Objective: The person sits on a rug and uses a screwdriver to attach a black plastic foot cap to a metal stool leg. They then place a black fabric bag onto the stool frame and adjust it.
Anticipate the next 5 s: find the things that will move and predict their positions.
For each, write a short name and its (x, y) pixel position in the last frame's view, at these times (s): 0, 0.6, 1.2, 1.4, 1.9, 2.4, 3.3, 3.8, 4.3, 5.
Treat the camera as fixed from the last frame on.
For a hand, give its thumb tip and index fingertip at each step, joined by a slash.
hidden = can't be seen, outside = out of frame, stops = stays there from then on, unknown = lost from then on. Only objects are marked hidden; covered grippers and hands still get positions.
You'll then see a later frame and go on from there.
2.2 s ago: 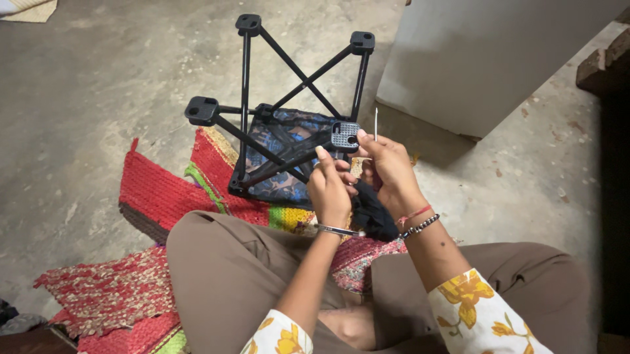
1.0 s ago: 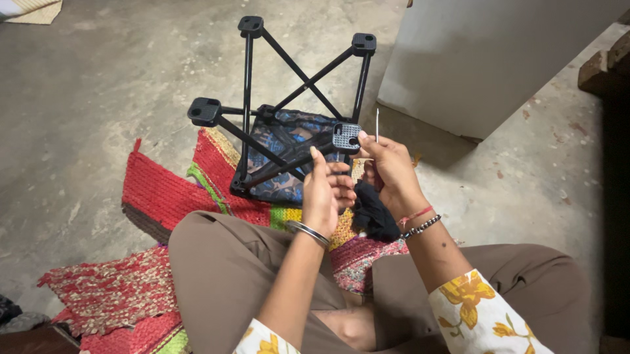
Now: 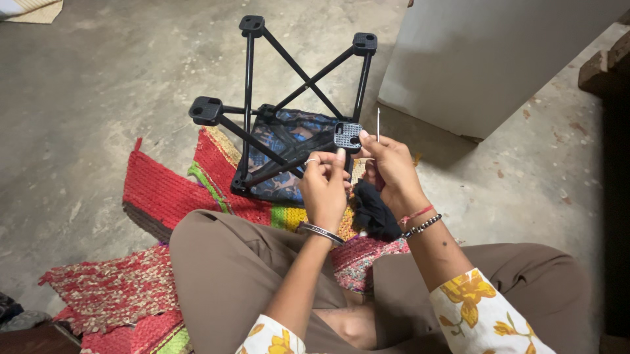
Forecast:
black plastic foot cap: (348, 136) (347, 137) (348, 138) (348, 138) (353, 133) (353, 133) (347, 117) (315, 148) (337, 214) (336, 223)
screwdriver: (378, 148) (378, 149) (378, 150) (378, 150) (402, 168) (451, 188) (430, 199) (408, 205) (381, 213) (375, 242)
black fabric bag: (373, 212) (373, 212) (373, 212) (373, 212) (373, 212) (373, 212) (373, 212) (373, 212) (373, 212) (395, 200)
small dark screw: hidden hidden hidden hidden (375, 172) (427, 188) (413, 198) stops
left hand: (342, 151)/(339, 162) (325, 153)/(346, 173) (330, 158)/(341, 170) (333, 164)/(343, 177) (364, 163)/(375, 184) (367, 152)/(358, 146) (372, 134)/(342, 101) (314, 155)/(316, 139) (332, 188)/(341, 198) (337, 185)/(319, 167)
right hand: (363, 133)/(361, 148) (362, 135)/(360, 150) (364, 136)/(361, 148) (363, 135)/(360, 148) (387, 165)/(381, 170) (434, 187)/(435, 191) (417, 206)/(416, 208) (402, 183)/(390, 183) (380, 220)/(373, 212) (380, 203)/(391, 182)

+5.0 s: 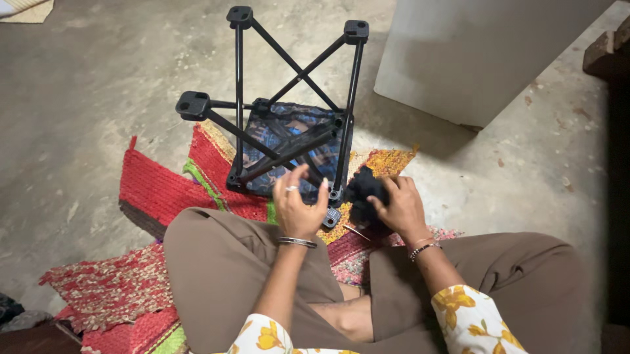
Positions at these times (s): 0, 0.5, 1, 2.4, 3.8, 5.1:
black fabric bag: (366, 197) (345, 141) (337, 130) (309, 126) (296, 163) (268, 163)
left hand: (324, 181)/(305, 164) (289, 140)/(297, 162) (288, 147)/(296, 163) (288, 143)/(297, 157) (291, 168)/(301, 148) (266, 139)/(256, 152)
right hand: (371, 198)/(382, 177) (370, 139)/(369, 125) (326, 116)/(335, 117) (338, 132)/(344, 121) (312, 131)/(312, 132) (272, 165)/(275, 159)

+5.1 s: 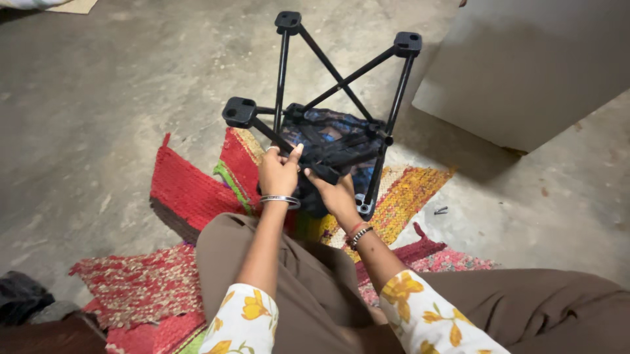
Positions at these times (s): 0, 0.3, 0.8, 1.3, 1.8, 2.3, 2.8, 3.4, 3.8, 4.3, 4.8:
black fabric bag: (319, 182) (340, 174) (317, 184) (331, 179) (324, 183) (324, 185) (355, 172) (321, 184) (355, 173) (377, 199) (360, 176)
left hand: (301, 147)/(290, 159) (298, 150)/(289, 157) (302, 151)/(292, 160) (301, 153)/(288, 159) (301, 152)/(289, 159) (301, 152)/(289, 158) (300, 153)/(286, 164) (301, 154)/(287, 164) (298, 154)/(283, 161) (359, 159)/(359, 158) (350, 158)/(353, 162)
right hand: (307, 174)/(310, 168) (337, 158)/(346, 154) (307, 175)/(314, 170) (320, 172)/(327, 162) (316, 171)/(324, 158) (312, 179)/(319, 164) (349, 172)/(359, 154) (316, 188)/(319, 170) (364, 162)/(359, 153) (407, 161)/(399, 165) (371, 156)/(377, 156)

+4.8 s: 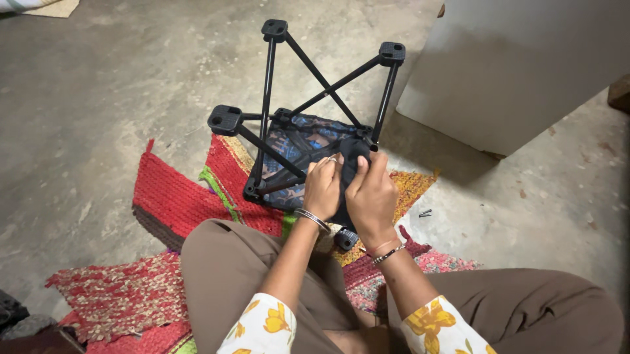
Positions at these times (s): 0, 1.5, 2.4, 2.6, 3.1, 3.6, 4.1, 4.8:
black fabric bag: (350, 177) (376, 178) (374, 182) (371, 182) (388, 186) (382, 185) (373, 187) (360, 184)
left hand: (340, 160)/(344, 164) (340, 148)/(337, 172) stops
right hand: (361, 158)/(367, 157) (358, 145)/(363, 141) (358, 147)/(364, 135) (358, 148)/(366, 139) (407, 155)/(419, 148) (370, 151)/(381, 134) (365, 150)/(376, 134) (368, 149)/(383, 148)

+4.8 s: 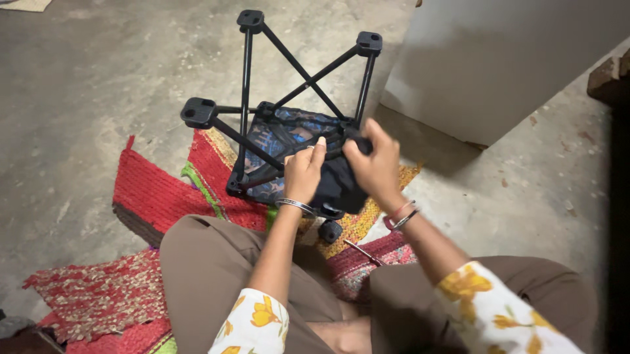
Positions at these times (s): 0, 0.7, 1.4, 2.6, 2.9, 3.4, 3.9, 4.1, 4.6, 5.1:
black fabric bag: (343, 179) (336, 180) (338, 181) (349, 209) (365, 174) (343, 178) (348, 177) (349, 178) (358, 177) (357, 174)
right hand: (350, 143)/(365, 143) (344, 165)/(345, 151) (346, 166)/(347, 150) (358, 168)/(348, 162) (389, 140)/(385, 132) (355, 136)/(348, 140) (358, 130)/(343, 130) (358, 130)/(342, 132) (353, 129)/(341, 133) (343, 126)/(340, 144)

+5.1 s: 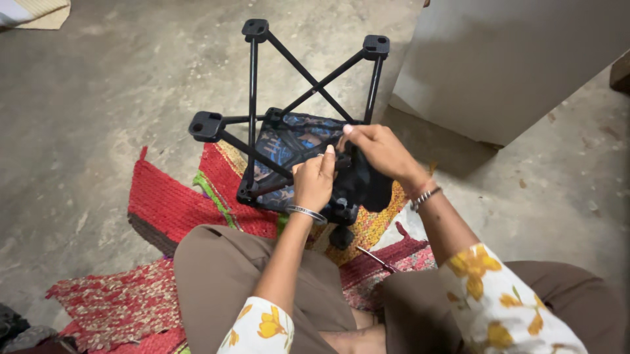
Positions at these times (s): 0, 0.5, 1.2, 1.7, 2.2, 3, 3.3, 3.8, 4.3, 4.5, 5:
black fabric bag: (363, 179) (360, 177) (358, 166) (359, 169) (360, 170) (339, 191) (334, 193) (340, 184) (335, 211) (339, 213) (345, 193)
left hand: (332, 148)/(330, 175) (335, 150)/(330, 172) (339, 153)/(340, 163) (339, 154)/(341, 164) (336, 156)/(340, 159) (334, 157)/(337, 155) (331, 160)/(337, 160) stops
right hand: (348, 131)/(346, 149) (342, 126)/(354, 139) (347, 148)/(357, 135) (353, 153)/(353, 143) (354, 154)/(352, 141) (342, 166)/(348, 155) (338, 153)/(348, 160) (344, 167)/(348, 155) (352, 153)/(350, 162) (370, 162)/(359, 171) (367, 163)/(371, 152)

